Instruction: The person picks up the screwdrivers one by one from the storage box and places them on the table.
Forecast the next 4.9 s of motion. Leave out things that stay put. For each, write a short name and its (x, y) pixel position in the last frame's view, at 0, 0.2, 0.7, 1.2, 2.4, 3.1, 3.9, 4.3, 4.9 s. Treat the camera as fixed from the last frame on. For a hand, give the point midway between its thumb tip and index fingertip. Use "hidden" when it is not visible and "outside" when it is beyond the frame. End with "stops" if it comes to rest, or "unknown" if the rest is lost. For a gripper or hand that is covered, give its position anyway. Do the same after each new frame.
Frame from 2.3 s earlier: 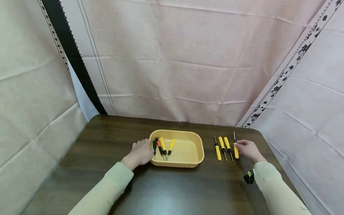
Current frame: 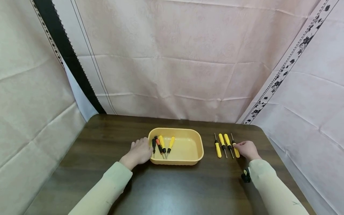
yellow and black screwdriver: (170, 146) (170, 146) (170, 146) (170, 146) (170, 146) (173, 147) (175, 147) (176, 146) (179, 140)
right hand: (235, 148) (235, 149) (234, 135) (211, 129) (173, 143) (172, 145) (173, 146) (174, 145) (176, 137)

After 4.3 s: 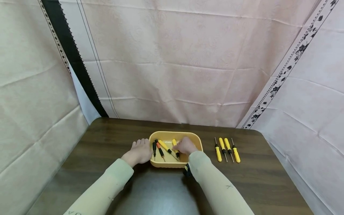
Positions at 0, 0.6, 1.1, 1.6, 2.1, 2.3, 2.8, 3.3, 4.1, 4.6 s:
yellow and black screwdriver: (176, 149) (179, 144) (201, 140) (218, 142) (237, 143) (241, 146) (241, 149) stops
right hand: (174, 149) (177, 140) (198, 134) (216, 136) (234, 138) (238, 141) (238, 146) (239, 150) (239, 149) (240, 137)

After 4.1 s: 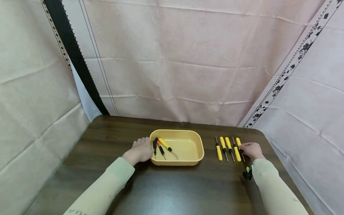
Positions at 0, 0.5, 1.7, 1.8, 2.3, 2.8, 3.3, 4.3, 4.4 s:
yellow and black screwdriver: (168, 148) (168, 148) (168, 148) (168, 148) (168, 148) (168, 148) (168, 148) (177, 150) (177, 150)
right hand: (240, 148) (241, 136) (197, 127) (194, 127) (180, 132) (168, 142) (166, 146) (175, 150) (174, 150)

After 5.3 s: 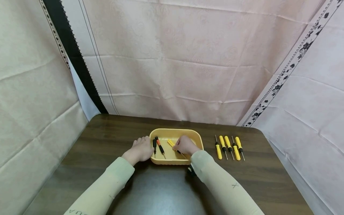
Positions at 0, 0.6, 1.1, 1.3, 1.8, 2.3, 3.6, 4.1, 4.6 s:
yellow and black screwdriver: (177, 149) (183, 138) (190, 135) (193, 134) (205, 134) (224, 140) (246, 147) stops
right hand: (174, 149) (180, 137) (188, 133) (190, 131) (203, 131) (222, 135) (245, 145) (244, 147) (243, 148)

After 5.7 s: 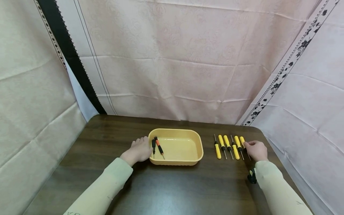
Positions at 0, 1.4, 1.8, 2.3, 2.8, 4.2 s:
orange and black screwdriver: (160, 147) (160, 147) (160, 147) (160, 147) (160, 147) (167, 145)
right hand: (245, 144) (216, 131) (204, 131) (181, 137) (165, 147) (169, 151)

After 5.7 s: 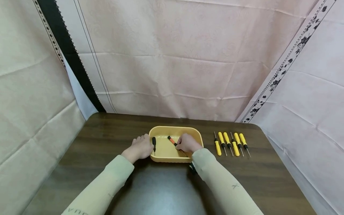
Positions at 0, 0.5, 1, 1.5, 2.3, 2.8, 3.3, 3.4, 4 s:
orange and black screwdriver: (175, 144) (184, 133) (216, 141) (222, 159) (224, 170) (224, 171) (227, 171) (226, 171) (224, 171)
right hand: (176, 148) (183, 135) (215, 143) (221, 160) (224, 170) (224, 172) (227, 163) (227, 163) (223, 170)

